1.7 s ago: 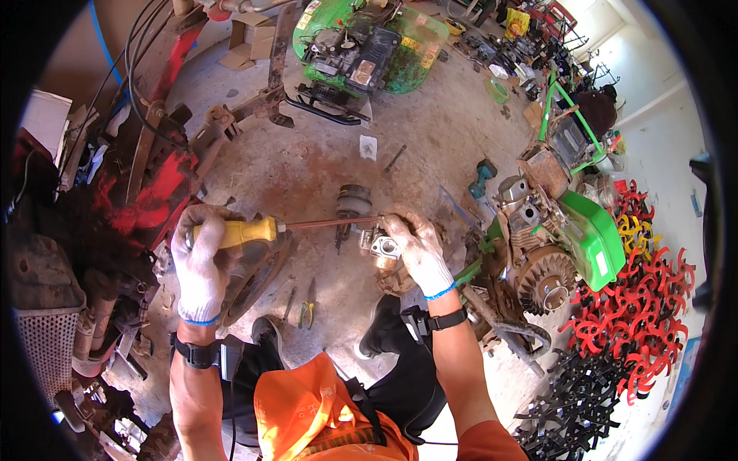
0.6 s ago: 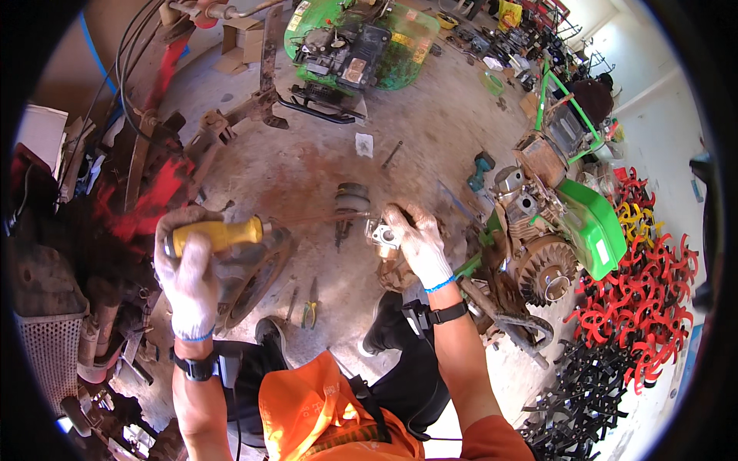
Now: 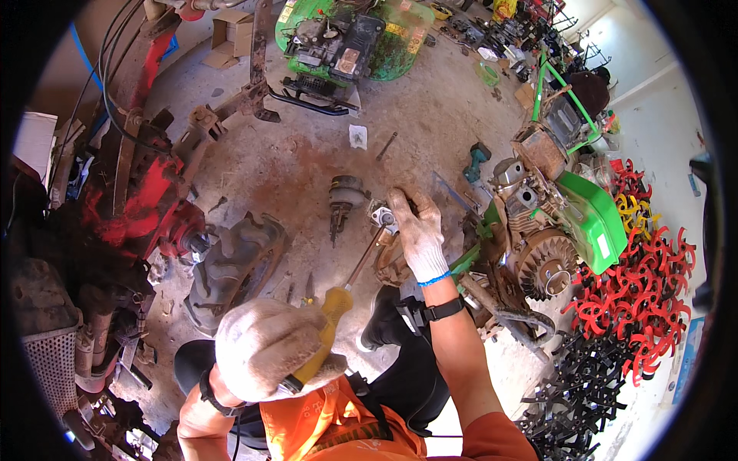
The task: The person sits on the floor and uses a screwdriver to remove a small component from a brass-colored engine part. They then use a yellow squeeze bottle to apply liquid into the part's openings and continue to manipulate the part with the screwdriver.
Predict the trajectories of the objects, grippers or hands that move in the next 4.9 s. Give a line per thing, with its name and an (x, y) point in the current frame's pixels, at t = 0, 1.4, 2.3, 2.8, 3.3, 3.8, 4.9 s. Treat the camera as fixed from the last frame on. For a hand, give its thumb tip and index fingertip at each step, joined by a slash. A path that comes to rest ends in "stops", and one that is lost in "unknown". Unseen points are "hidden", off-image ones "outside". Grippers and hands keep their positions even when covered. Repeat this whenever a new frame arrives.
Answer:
yellow-handled screwdriver: (341, 296) (204, 272) (286, 263) (314, 262) (317, 260) (335, 274) (376, 238)
brass and silver carburetor: (384, 217) (381, 241) (391, 224) (390, 221) (390, 220) (389, 217) (402, 192)
left hand: (339, 366)/(311, 343) (140, 289)/(143, 252) (231, 292)/(196, 264) (268, 301)/(229, 273) (274, 300)/(235, 272) (320, 328)/(299, 304) (372, 297)/(356, 240)
right hand: (391, 196)/(392, 186) (378, 227)/(375, 218) (399, 199)/(396, 196) (399, 198)/(398, 193) (399, 202)/(399, 196) (396, 199)/(397, 193) (416, 177)/(416, 169)

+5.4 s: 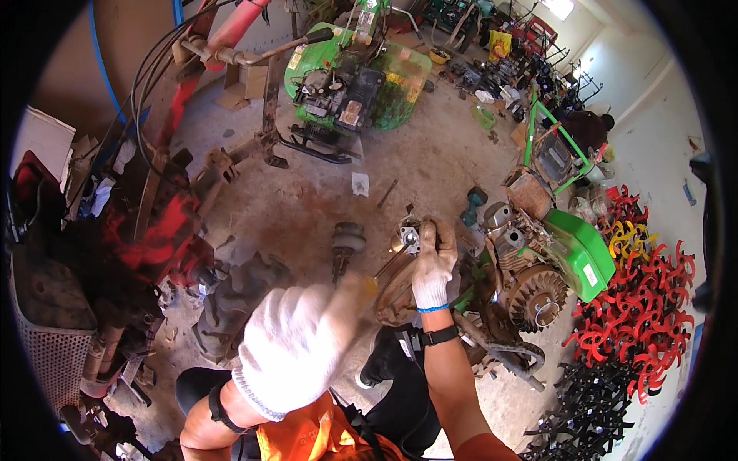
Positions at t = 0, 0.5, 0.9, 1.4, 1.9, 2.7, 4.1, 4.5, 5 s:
yellow-handled screwdriver: (371, 281) (377, 280) (373, 276) (380, 283) (385, 295) (297, 225) (323, 245) (328, 248) (320, 299)
brass and silver carburetor: (408, 236) (412, 236) (412, 236) (414, 234) (420, 236) (394, 245) (363, 269) (369, 266) (392, 249)
left hand: (356, 337)/(352, 284) (361, 337)/(353, 282) (361, 330)/(345, 289) (357, 341)/(365, 304) (372, 350)/(376, 313) (314, 275)/(309, 255) (357, 283)/(340, 257) (342, 277)/(327, 259) (296, 329)/(307, 297)
right hand: (424, 224)/(426, 217) (428, 224)/(427, 218) (429, 224)/(428, 217) (433, 224)/(433, 218) (443, 225)/(440, 218) (415, 226)/(413, 223) (378, 249)/(369, 239) (386, 242)/(366, 237) (424, 238)/(411, 222)

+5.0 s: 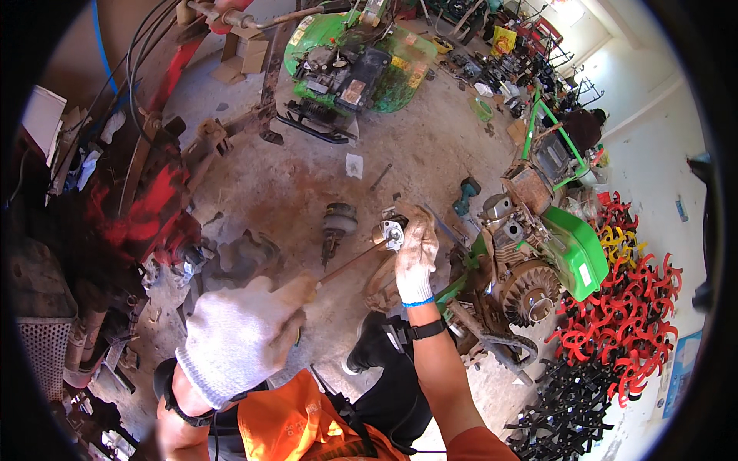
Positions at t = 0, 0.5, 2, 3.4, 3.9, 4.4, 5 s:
yellow-handled screwdriver: (319, 282) (318, 274) (321, 277) (309, 267) (323, 283) (252, 237) (263, 260)
brass and silver carburetor: (391, 233) (384, 234) (386, 236) (391, 234) (386, 236) (370, 242) (390, 261)
left hand: (292, 315)/(306, 280) (295, 311)/(306, 281) (296, 312)/(307, 279) (284, 305)/(294, 265) (299, 315)/(306, 286) (231, 274)/(229, 227) (237, 301)/(240, 246)
right hand: (425, 224)/(412, 207) (407, 221)/(391, 211) (414, 217)/(393, 208) (414, 216)/(405, 208) (426, 240)/(410, 208) (375, 223)/(370, 220) (412, 239)/(388, 232)

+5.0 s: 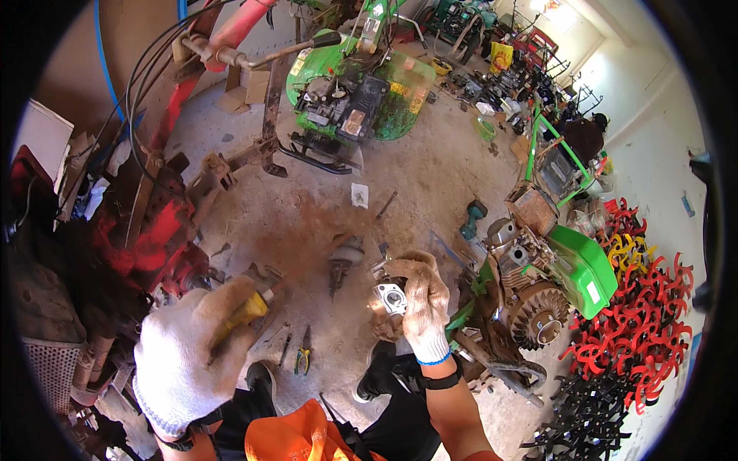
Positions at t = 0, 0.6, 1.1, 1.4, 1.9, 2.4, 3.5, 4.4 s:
yellow-handled screwdriver: (263, 300) (233, 280) (311, 322) (336, 332) (345, 331) (366, 339) (349, 327) (346, 328)
brass and silver carburetor: (391, 296) (399, 293) (408, 274) (413, 267) (416, 267) (425, 258) (411, 253) (414, 250)
left hand: (239, 338)/(240, 287) (215, 310)/(217, 270) (276, 358)/(284, 322) (305, 368)/(311, 332) (318, 363)/(325, 333) (341, 375)/(354, 342) (333, 357)/(339, 316) (337, 354)/(344, 318)
right hand: (412, 274)/(389, 267) (415, 272)/(394, 269) (433, 254)/(411, 252) (443, 254)/(430, 243) (447, 256)/(434, 245) (450, 253)/(434, 244) (422, 247)/(418, 240) (435, 254)/(436, 232)

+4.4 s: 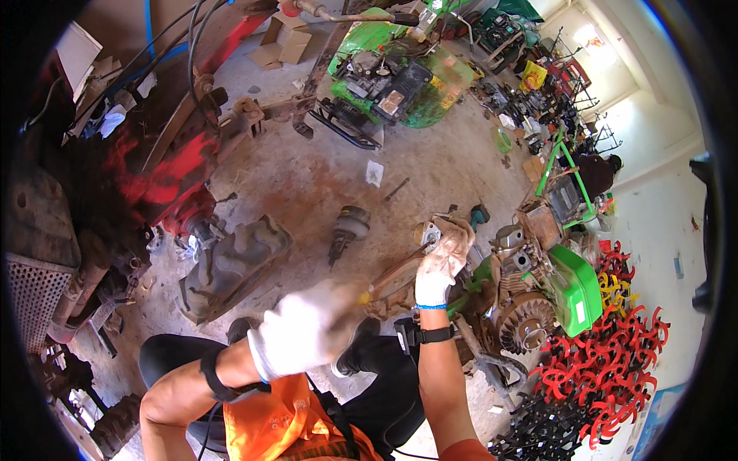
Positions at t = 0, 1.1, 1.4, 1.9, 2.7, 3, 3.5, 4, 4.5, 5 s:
yellow-handled screwdriver: (367, 293) (370, 288) (368, 285) (372, 294) (382, 286) (374, 285) (376, 287) stops
brass and silver carburetor: (430, 234) (428, 233) (432, 239) (433, 237) (450, 219) (441, 224) stops
left hand: (353, 317)/(367, 282) (349, 315)/(364, 281) (343, 294)/(362, 280) (359, 322)/(368, 278) (366, 286)/(377, 305) (364, 297)/(376, 277) (363, 306)/(373, 289) (362, 304)/(381, 290) (362, 305)/(383, 289) (359, 303)/(380, 285)
right hand: (450, 242)/(453, 222) (438, 237)/(439, 228) (460, 234)/(459, 223) (456, 239)/(454, 231) (456, 229)/(470, 214) (452, 229)/(474, 217) (456, 232)/(478, 222) stops

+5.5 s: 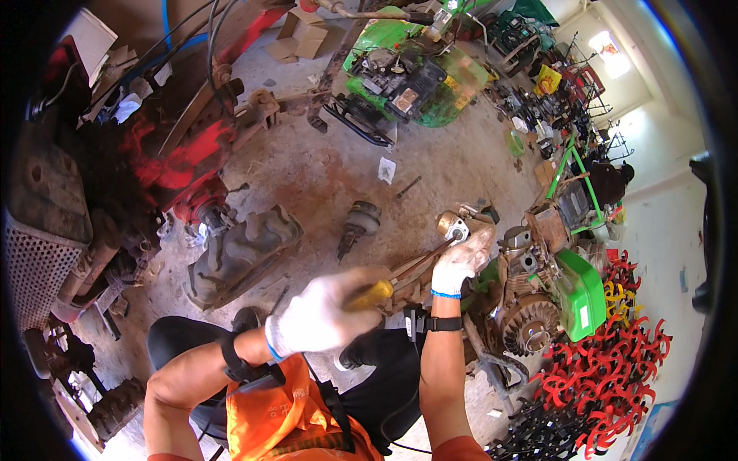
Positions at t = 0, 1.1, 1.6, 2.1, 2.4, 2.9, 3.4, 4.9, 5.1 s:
left hand: (374, 310)/(387, 267) (372, 298)/(384, 265) (374, 298)/(390, 266) (372, 299)/(388, 267) (373, 297)/(389, 282) (377, 305)/(387, 266) (377, 302)/(385, 277) stops
right hand: (465, 238)/(486, 226) (467, 239)/(481, 226) (463, 233)/(480, 222) (447, 240)/(467, 227) (455, 235)/(475, 224) (463, 238)/(478, 224) (467, 235)/(475, 223) (467, 235)/(464, 225) (471, 231)/(468, 222)

